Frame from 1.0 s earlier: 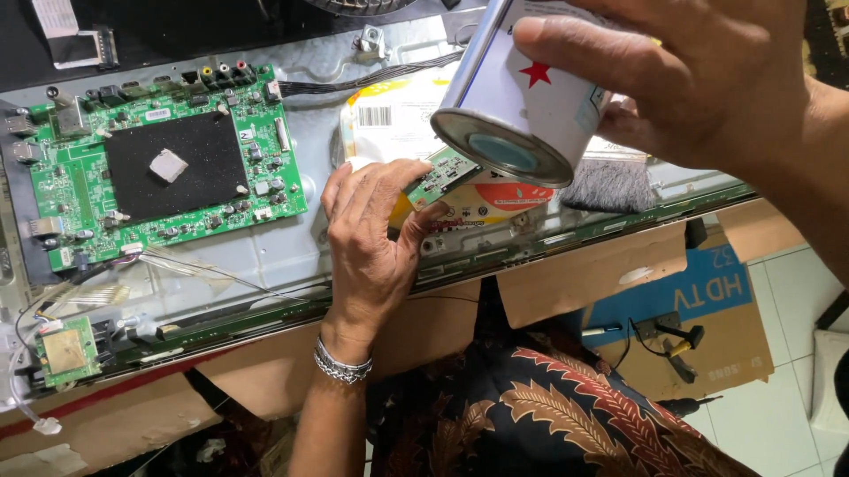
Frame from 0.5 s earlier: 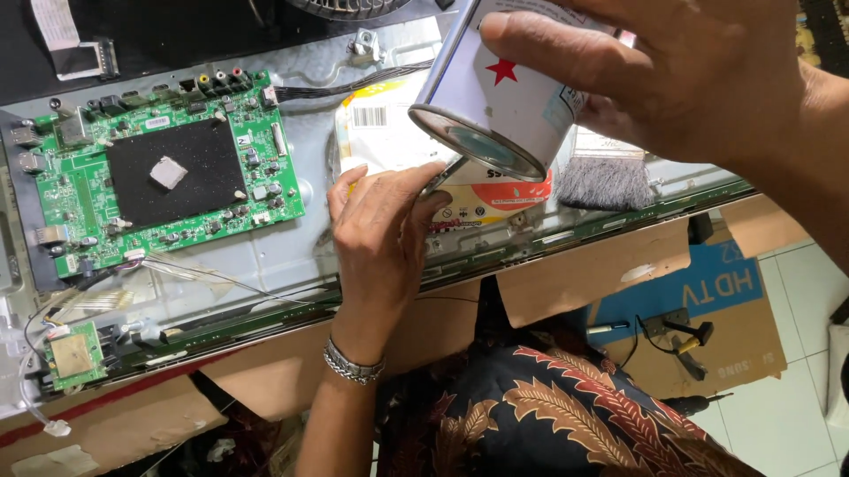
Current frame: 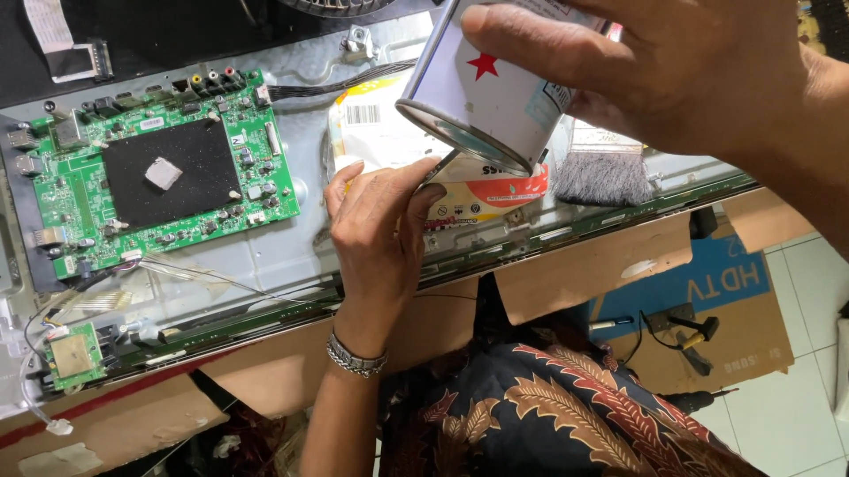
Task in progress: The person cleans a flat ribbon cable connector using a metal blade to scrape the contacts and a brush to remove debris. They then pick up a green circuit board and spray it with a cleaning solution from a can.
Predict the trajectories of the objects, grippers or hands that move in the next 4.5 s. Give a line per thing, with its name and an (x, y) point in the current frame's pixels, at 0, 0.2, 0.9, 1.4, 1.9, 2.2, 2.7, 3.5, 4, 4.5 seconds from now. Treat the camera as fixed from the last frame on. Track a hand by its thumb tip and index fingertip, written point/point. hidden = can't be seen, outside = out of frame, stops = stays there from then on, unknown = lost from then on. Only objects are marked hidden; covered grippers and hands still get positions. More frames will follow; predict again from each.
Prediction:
white metal can with red star: (489, 76) (485, 77) (486, 86) (485, 88) (486, 93) (488, 91) (506, 85) (548, 99) (553, 125) (593, 84)
small green circuit board: (440, 167) (441, 167) (439, 172) (439, 172) (439, 175) (441, 174) (448, 168) (463, 184) (458, 191) (473, 174)
left hand: (430, 186)/(435, 171) (430, 186)/(435, 171) (432, 189)/(436, 173) (433, 190)/(434, 174) (433, 190)/(434, 174) (433, 190)/(435, 173) (432, 189)/(438, 174) (473, 219)/(450, 179) (471, 224)/(434, 166) (469, 233)/(400, 151)

